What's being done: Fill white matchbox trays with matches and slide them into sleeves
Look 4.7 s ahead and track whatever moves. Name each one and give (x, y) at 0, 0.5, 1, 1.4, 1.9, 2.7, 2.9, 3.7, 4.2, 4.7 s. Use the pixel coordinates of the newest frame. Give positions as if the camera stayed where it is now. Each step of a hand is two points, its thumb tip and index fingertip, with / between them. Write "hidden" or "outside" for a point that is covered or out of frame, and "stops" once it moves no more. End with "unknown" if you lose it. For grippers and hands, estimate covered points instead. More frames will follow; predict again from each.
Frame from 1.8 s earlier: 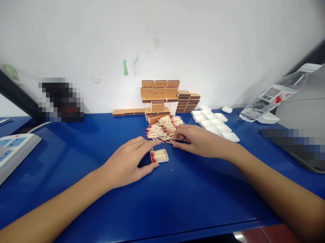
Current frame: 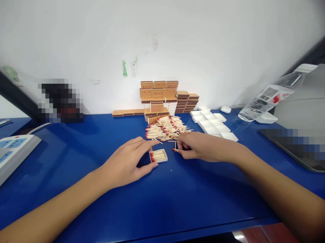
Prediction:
brown matchbox sleeve: (193, 96) (193, 96) (193, 96) (193, 96) (193, 96) (193, 96) (193, 96) (179, 112) (168, 125) (155, 136)
small bunch of red-tipped matches: (176, 151) (170, 149) (159, 156) hidden hidden hidden hidden hidden hidden hidden
left hand: (156, 162)/(160, 144) (156, 163)/(160, 145) (157, 164)/(161, 145) (157, 163)/(161, 145) (156, 164)/(160, 145) (157, 163)/(162, 149) (157, 164)/(160, 154) (155, 160)/(158, 143) (154, 149)/(152, 127) (150, 145)/(150, 133)
right hand: (182, 154)/(184, 153) (172, 152)/(177, 152) (164, 160)/(165, 161) (164, 159)/(166, 161) (164, 156)/(165, 159) (169, 143)/(172, 145) (188, 122)/(192, 124) unknown

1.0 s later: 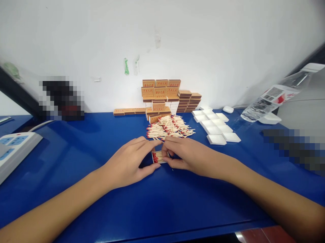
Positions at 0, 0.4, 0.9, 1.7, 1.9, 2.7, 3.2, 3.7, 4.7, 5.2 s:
white matchbox tray full of matches: (160, 157) (160, 157) (160, 157) (160, 157) (160, 157) (160, 157) (160, 157) (160, 157) (169, 134) (170, 135)
brown matchbox sleeve: (196, 95) (196, 95) (196, 95) (196, 95) (196, 95) (182, 111) (171, 124) (157, 135) (153, 133) (154, 135)
left hand: (158, 163)/(162, 145) (158, 163)/(162, 145) (158, 163)/(162, 145) (158, 163)/(163, 149) (158, 163)/(162, 154) (156, 160)/(160, 142) (155, 149)/(154, 126) (152, 144)/(152, 132) (147, 141)/(147, 128) (149, 141)/(148, 128)
right hand: (166, 160)/(167, 160) (165, 158)/(167, 160) (166, 156)/(167, 159) (170, 142)/(174, 144) (190, 121)/(194, 124) unknown

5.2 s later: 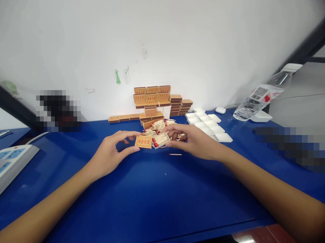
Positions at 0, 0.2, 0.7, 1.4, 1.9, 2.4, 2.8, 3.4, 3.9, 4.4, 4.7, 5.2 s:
white matchbox tray full of matches: (160, 140) (160, 140) (161, 139) (156, 130) hidden hidden hidden hidden hidden hidden hidden hidden
brown matchbox sleeve: (144, 142) (144, 142) (144, 141) (144, 135) (126, 123) (126, 113) (134, 114) stops
white matchbox tray: (209, 141) (209, 141) (209, 141) (209, 141) (209, 141) (209, 141) (209, 141) (209, 141) (209, 141) (209, 141) (205, 140) (160, 166)
left hand: (141, 148)/(141, 135) (141, 148)/(141, 135) (142, 148)/(141, 135) (141, 144)/(139, 131) (123, 128)/(121, 120) (125, 115)/(122, 111) (133, 115)/(131, 115) (134, 135)/(133, 135) (146, 150)/(138, 151) (146, 153)/(141, 151) (146, 153)/(141, 150) (162, 180)/(156, 163)
right hand: (166, 146)/(162, 136) (164, 146)/(162, 138) (163, 143)/(162, 133) (158, 144)/(157, 124) (160, 146)/(155, 138) (162, 147)/(159, 147) (162, 148)/(162, 154) (170, 137)/(169, 143) (187, 123)/(187, 126) (203, 130)/(209, 131) (210, 149)/(210, 147) (164, 174)/(165, 171)

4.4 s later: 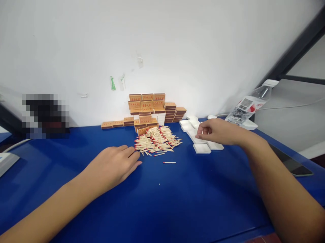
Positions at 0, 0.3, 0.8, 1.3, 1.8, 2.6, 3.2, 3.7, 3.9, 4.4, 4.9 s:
white matchbox tray: (202, 148) (199, 148) (153, 176) (153, 173) (153, 170) stops
single red-tipped match: (170, 163) (170, 163) (165, 162) (161, 162) (153, 172) (152, 170) (153, 171) hidden hidden hidden hidden
small bunch of red-tipped matches: hidden hidden hidden hidden hidden hidden (167, 153) (159, 162) (155, 169) stops
left hand: (140, 162)/(135, 160) (140, 161)/(135, 158) (156, 192)/(150, 172) (148, 181)/(146, 174) (149, 177)/(147, 168) (150, 174)/(146, 166) (150, 175)/(146, 166) (151, 175)/(147, 166) (151, 176)/(147, 167) stops
right hand: (197, 138)/(203, 139) (204, 157)/(203, 155) (158, 184)/(159, 182) (165, 164)/(169, 167) (165, 154)/(166, 153) (162, 158)/(163, 162) (168, 152)/(171, 155) (164, 160)/(167, 164) (160, 167)/(161, 169) (163, 167)/(166, 170) (159, 170)/(163, 173)

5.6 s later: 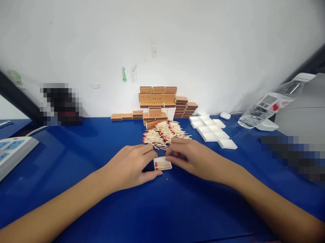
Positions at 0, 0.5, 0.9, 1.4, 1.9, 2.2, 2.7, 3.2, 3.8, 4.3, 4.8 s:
small bunch of red-tipped matches: hidden hidden hidden hidden hidden hidden hidden hidden (171, 143) (172, 145) (168, 155)
right hand: (168, 157)/(171, 160) (173, 149)/(175, 152) (165, 161)/(168, 163) (168, 151)/(170, 153) (168, 152)/(172, 156) (171, 143)/(169, 142) (170, 147)/(172, 149) (166, 157)/(165, 161) (173, 142)/(176, 145) (173, 145)/(178, 147) (173, 154)/(177, 158)

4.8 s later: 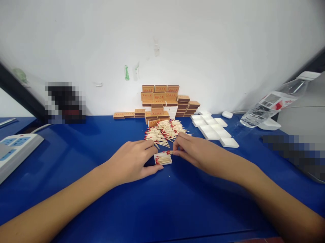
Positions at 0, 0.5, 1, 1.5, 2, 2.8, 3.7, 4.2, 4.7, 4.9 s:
small bunch of red-tipped matches: (170, 153) (164, 157) hidden hidden hidden hidden hidden hidden hidden hidden
left hand: (161, 164)/(155, 156) (161, 166)/(155, 157) (161, 165)/(155, 157) (160, 165)/(154, 158) (161, 166)/(156, 157) (161, 166)/(154, 158) (161, 166)/(153, 158) (160, 166)/(153, 158) (160, 169)/(152, 159) (159, 169)/(150, 160)
right hand: (174, 151)/(179, 155) (169, 155)/(167, 153) (171, 158)/(175, 161) (168, 160)/(170, 163) (165, 160)/(167, 162) (171, 158)/(171, 161) (170, 153)/(171, 157) (166, 155)/(167, 161) (163, 146)/(166, 144) (164, 144)/(167, 145)

